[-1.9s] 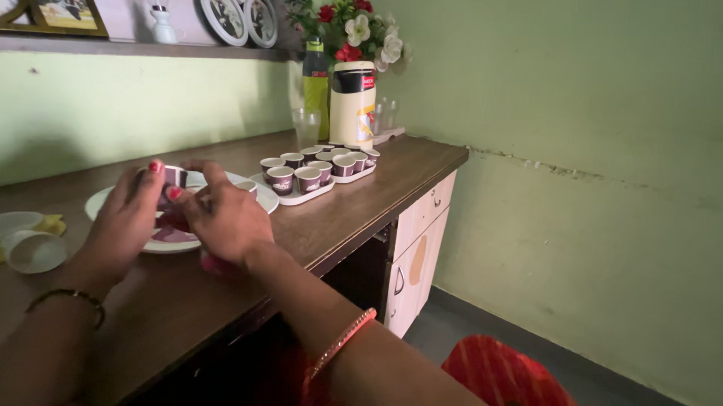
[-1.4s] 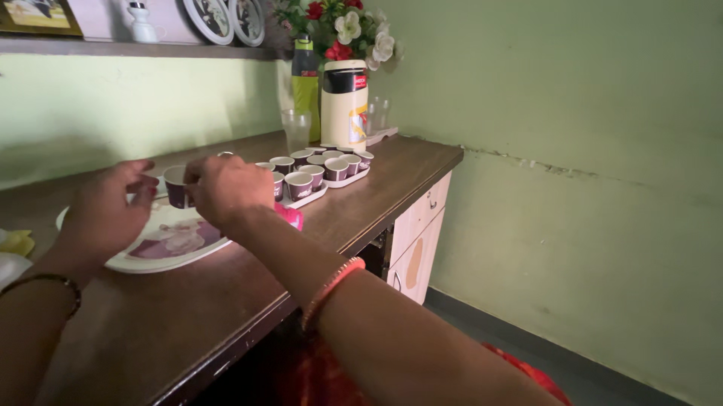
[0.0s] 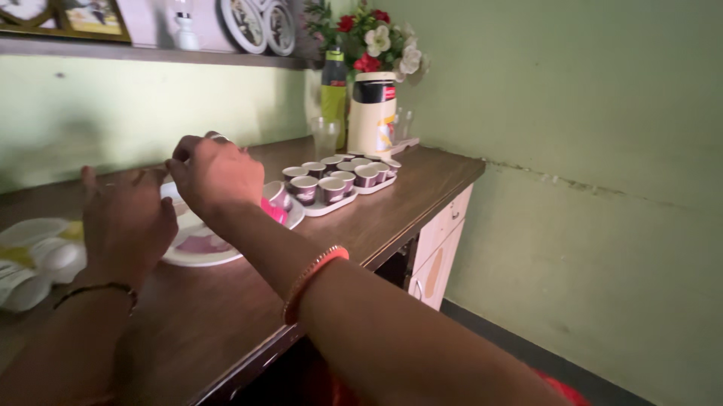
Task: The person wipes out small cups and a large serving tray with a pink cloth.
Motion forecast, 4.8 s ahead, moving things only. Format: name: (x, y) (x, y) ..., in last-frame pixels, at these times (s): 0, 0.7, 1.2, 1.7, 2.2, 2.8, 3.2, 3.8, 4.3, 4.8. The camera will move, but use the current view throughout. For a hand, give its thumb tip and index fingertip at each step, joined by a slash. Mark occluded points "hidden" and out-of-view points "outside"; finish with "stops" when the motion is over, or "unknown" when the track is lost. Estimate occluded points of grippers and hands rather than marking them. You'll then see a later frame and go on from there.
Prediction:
pink cloth: (272, 211) (224, 255) (232, 252) (232, 256) (250, 274) (268, 271) (272, 271) (195, 228) (205, 185) (220, 178)
white printed paper cup: hidden outside outside (58, 264) (141, 212) (185, 202) (167, 200) (180, 199) (172, 195) hidden
left hand: (172, 197)/(166, 167) (97, 241)/(75, 223) (98, 255)/(39, 234) (73, 234)/(24, 206) (164, 213)/(146, 167) (169, 201)/(166, 199) (144, 197)/(146, 194) (154, 184)/(174, 189) (154, 184)/(170, 181) (183, 205)/(173, 167)
right hand: (170, 167)/(182, 164) (107, 233)/(102, 219) (118, 243)/(111, 228) (116, 249)/(112, 231) (155, 243)/(156, 182) (187, 221)/(214, 186) (199, 204)/(221, 189) (209, 196)/(211, 200) (190, 201)/(196, 177) (204, 196)/(207, 173)

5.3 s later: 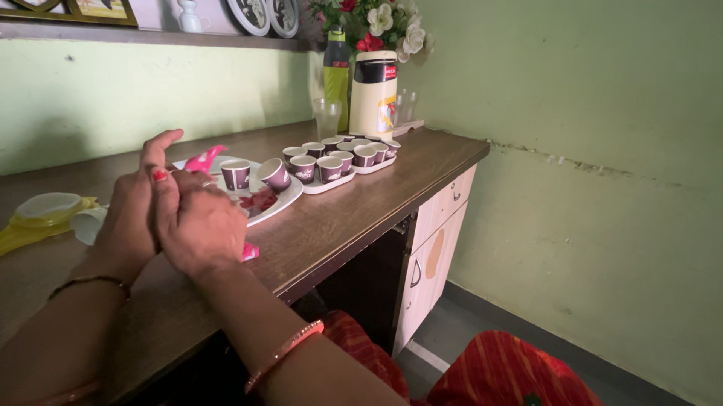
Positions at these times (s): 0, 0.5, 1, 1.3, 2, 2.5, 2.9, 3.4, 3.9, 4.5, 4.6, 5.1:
pink cloth: (203, 161) (194, 167) (203, 163) (210, 157) (237, 164) (213, 253) (313, 241) (332, 229) (333, 214) (331, 226) (328, 230) (301, 219)
purple paper cup: (273, 174) (273, 174) (273, 174) (273, 174) (273, 174) (273, 174) (273, 174) (273, 174) (256, 169) (254, 171) (253, 177) (253, 177)
white printed paper cup: hidden hidden hidden hidden (156, 172) (189, 185) (243, 182) (245, 195) (245, 195) (245, 195) (232, 197) (204, 188)
left hand: (179, 168)/(179, 138) (175, 187)/(179, 177) (182, 173)/(179, 161) (187, 173)/(185, 171) (191, 173)/(164, 164) (155, 145)/(190, 153) (212, 184)/(205, 162) (225, 205)/(229, 166) (231, 206)/(232, 174) (220, 204)/(217, 168) (220, 203)/(216, 171) (203, 202)/(194, 157)
right hand: (161, 181)/(171, 190) (146, 180)/(162, 185) (164, 174)/(172, 177) (167, 170)/(174, 167) (199, 164)/(208, 185) (189, 190)/(199, 184) (242, 192)/(254, 187) (276, 186)/(278, 140) (269, 183)/(268, 180) (258, 191)/(262, 169) (251, 192)/(253, 181) (206, 203)/(216, 194)

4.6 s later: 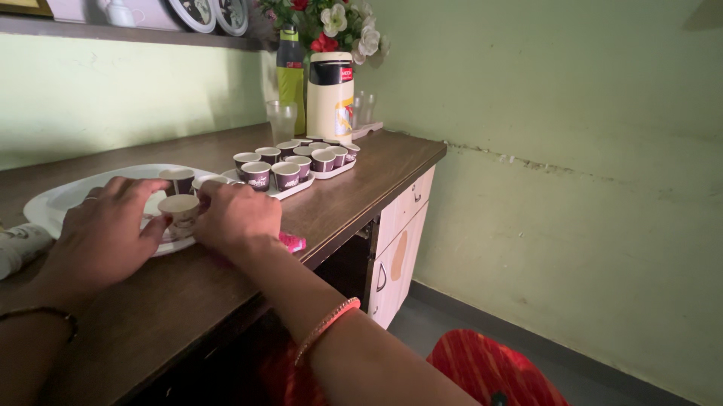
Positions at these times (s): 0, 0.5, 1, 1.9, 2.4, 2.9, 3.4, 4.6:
pink cloth: (290, 242) (261, 233) (199, 210) (192, 262) (190, 262) (198, 264) stops
white printed paper cup: (180, 214) (146, 206) (138, 200) (120, 186) stops
white printed paper cup: (20, 248) (20, 248) (20, 248) (23, 217) (24, 199) (79, 196) (81, 206) (87, 203)
left hand: (167, 221)/(161, 185) (146, 221)/(134, 172) (140, 230)/(101, 192) (63, 237)/(29, 230) (55, 188)/(7, 183) (65, 182)/(60, 185) (62, 189)/(77, 195) (63, 184)/(60, 197)
right hand: (201, 207)/(204, 194) (150, 223)/(161, 212) (115, 190)/(125, 184) (71, 236)/(60, 214) (63, 237)/(59, 191) (85, 225)/(100, 179) (76, 231)/(99, 188) (92, 233)/(109, 187)

